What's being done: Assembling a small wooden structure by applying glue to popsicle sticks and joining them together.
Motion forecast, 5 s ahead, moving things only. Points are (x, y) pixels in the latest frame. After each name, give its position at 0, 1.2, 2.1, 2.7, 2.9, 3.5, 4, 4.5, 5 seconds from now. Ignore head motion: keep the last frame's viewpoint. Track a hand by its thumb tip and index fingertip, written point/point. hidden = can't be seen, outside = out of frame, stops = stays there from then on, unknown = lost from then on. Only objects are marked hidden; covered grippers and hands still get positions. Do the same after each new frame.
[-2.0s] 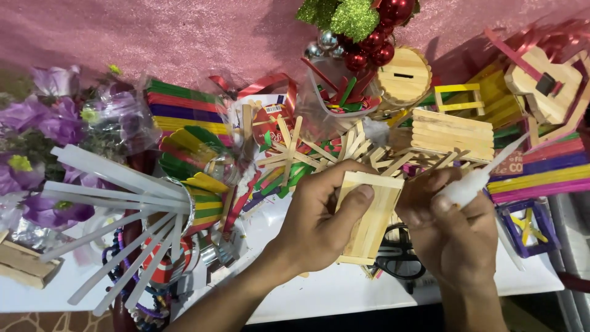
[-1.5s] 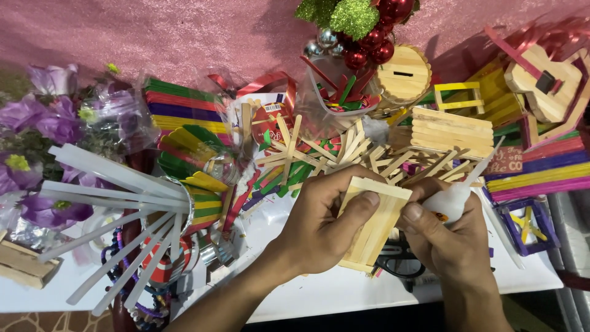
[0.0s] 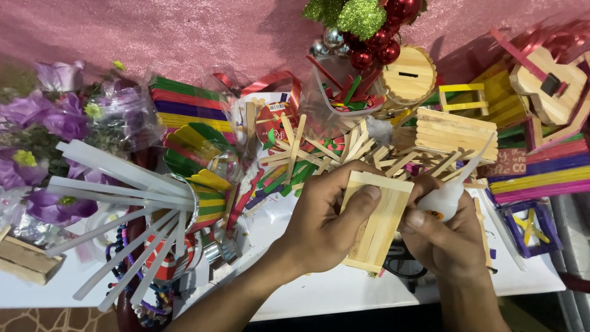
flat popsicle-stick panel with crosspieces: (376, 222) (363, 190) (364, 185) (373, 193) (374, 195) (362, 169) (301, 211) (290, 214) (300, 219)
small white glue bottle: (443, 199) (421, 208) (424, 204) (431, 204) (433, 202) (577, 252) (571, 268) (550, 269) (554, 277)
left hand: (378, 190)/(387, 189) (381, 192)/(369, 173) (381, 190)/(368, 172) (365, 169)/(361, 164) (363, 167)/(363, 160) (327, 165)/(316, 172) (272, 223)/(259, 227) (264, 219)/(257, 202) (278, 220)/(267, 205)
right hand: (412, 215)/(407, 204) (378, 216)/(401, 234) (379, 208)/(385, 207) (388, 211)/(397, 208) (395, 213)/(400, 204) (554, 221)/(562, 240) (552, 260)/(561, 254) (529, 264)/(548, 263) (528, 269)/(542, 269)

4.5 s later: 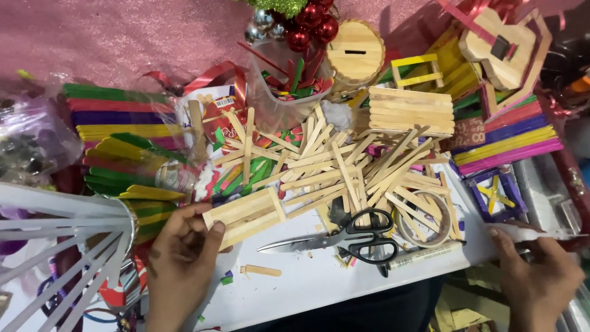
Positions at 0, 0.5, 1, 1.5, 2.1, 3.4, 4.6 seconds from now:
flat popsicle-stick panel with crosspieces: (244, 218) (257, 222) (267, 218) stops
small white glue bottle: (516, 233) (519, 240) (517, 244) (524, 241) (495, 237) (490, 232) (473, 237)
single plain popsicle stick: hidden hidden hidden hidden (305, 188) (287, 187) (296, 203)
left hand: (220, 225)/(211, 208) (235, 224)/(222, 210) (301, 219)/(303, 207) (309, 210)/(308, 213) (275, 201)/(285, 191) (254, 188)/(259, 165) (262, 195)/(265, 179)
right hand: (496, 231)/(514, 228) (496, 236)/(509, 234) (496, 235)/(504, 234) (501, 241)/(518, 232) (475, 237)/(496, 251) (478, 227)/(498, 241) unknown

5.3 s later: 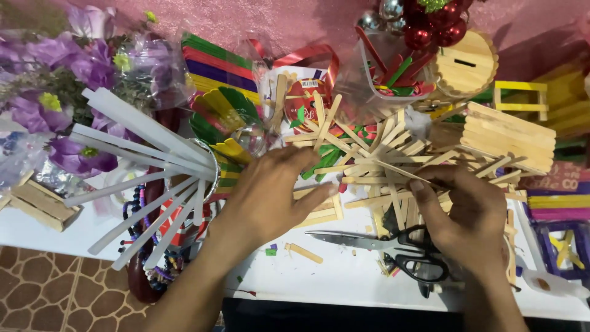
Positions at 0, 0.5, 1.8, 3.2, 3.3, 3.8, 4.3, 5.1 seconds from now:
flat popsicle-stick panel with crosspieces: (310, 207) (310, 210) (355, 184) (348, 195) stops
single plain popsicle stick: (402, 172) (438, 175) (405, 199) (395, 208) stops
left hand: (335, 191)/(319, 158) (307, 218)/(303, 192) (377, 208)/(341, 189) (364, 184)/(353, 178) stops
right hand: (415, 185)/(415, 180) (439, 181)/(441, 180) (406, 203)/(399, 202) (399, 214)/(394, 203) stops

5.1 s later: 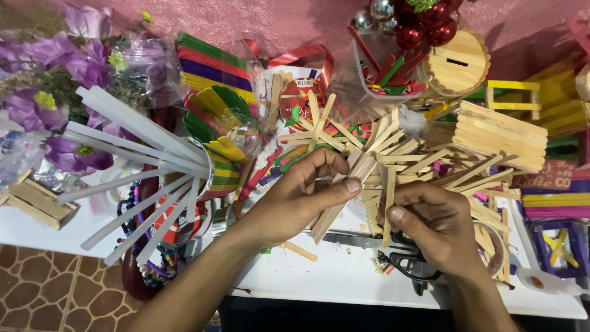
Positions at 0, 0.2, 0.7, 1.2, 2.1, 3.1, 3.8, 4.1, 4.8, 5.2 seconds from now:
left hand: (354, 185)/(346, 177) (355, 186)/(345, 177) (358, 195)/(348, 181) stops
right hand: (393, 212)/(386, 202) (394, 211)/(386, 200) (391, 211)/(383, 204) (390, 212)/(384, 204) (391, 210)/(382, 204) (397, 206)/(388, 202) (400, 204)/(390, 202) stops

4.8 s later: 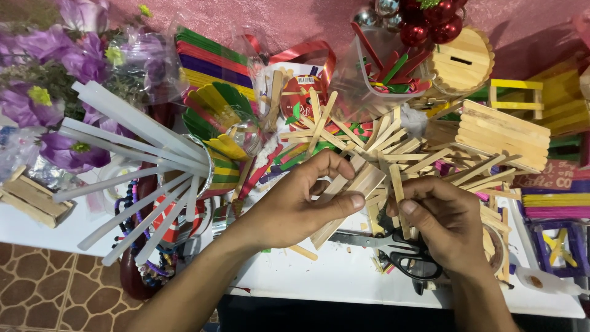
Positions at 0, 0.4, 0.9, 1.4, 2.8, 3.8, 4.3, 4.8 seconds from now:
flat popsicle-stick panel with crosspieces: (346, 201) (346, 200) (345, 199) (348, 207) (345, 215) (344, 232) (341, 240) (338, 242)
single plain popsicle stick: (400, 202) (400, 202) (400, 201) (404, 201) (371, 229) (397, 222) (388, 218) (384, 218)
left hand: (359, 198)/(350, 183) (359, 198)/(350, 181) (354, 193)/(349, 178) (351, 187)/(341, 171) (355, 192)/(369, 159) (361, 205)/(363, 179) (369, 214)/(374, 196) (369, 214)/(373, 203)
right hand: (403, 203)/(393, 198) (404, 202)/(394, 199) (403, 202)/(394, 199) (406, 202)/(398, 197) (373, 230)/(364, 219) (399, 220)/(391, 211) (399, 222)/(389, 213) (395, 222)/(386, 215)

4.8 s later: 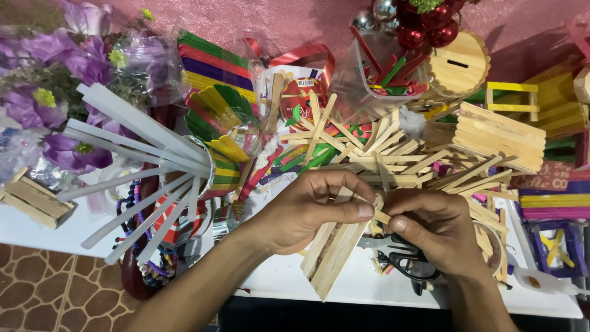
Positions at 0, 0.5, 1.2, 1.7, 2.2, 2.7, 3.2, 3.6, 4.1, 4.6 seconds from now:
flat popsicle-stick panel with crosspieces: (338, 241) (337, 243) (337, 242) (338, 240) (340, 223) (338, 225) (337, 220) (334, 220) (334, 219) (362, 211)
single plain popsicle stick: (383, 218) (383, 219) (383, 219) (400, 217) (408, 187) (400, 198) (392, 200) (393, 196) (394, 194) (412, 200)
left hand: (369, 213)/(373, 202) (369, 214)/(372, 208) (369, 215)/(371, 208) (368, 210)/(372, 204) (358, 189)/(363, 169) (350, 183)/(358, 171) (346, 182)/(355, 165) (338, 178)/(352, 166) (339, 177)/(353, 168) (354, 190)/(343, 176)
right hand: (394, 221)/(385, 215) (393, 222)/(387, 214) (393, 222)/(388, 219) (404, 218)/(399, 212) (411, 194)/(412, 184) (402, 202)/(403, 193) (392, 208)/(398, 199) (392, 207)/(401, 196) (394, 207)/(403, 194) (413, 210)/(414, 205)

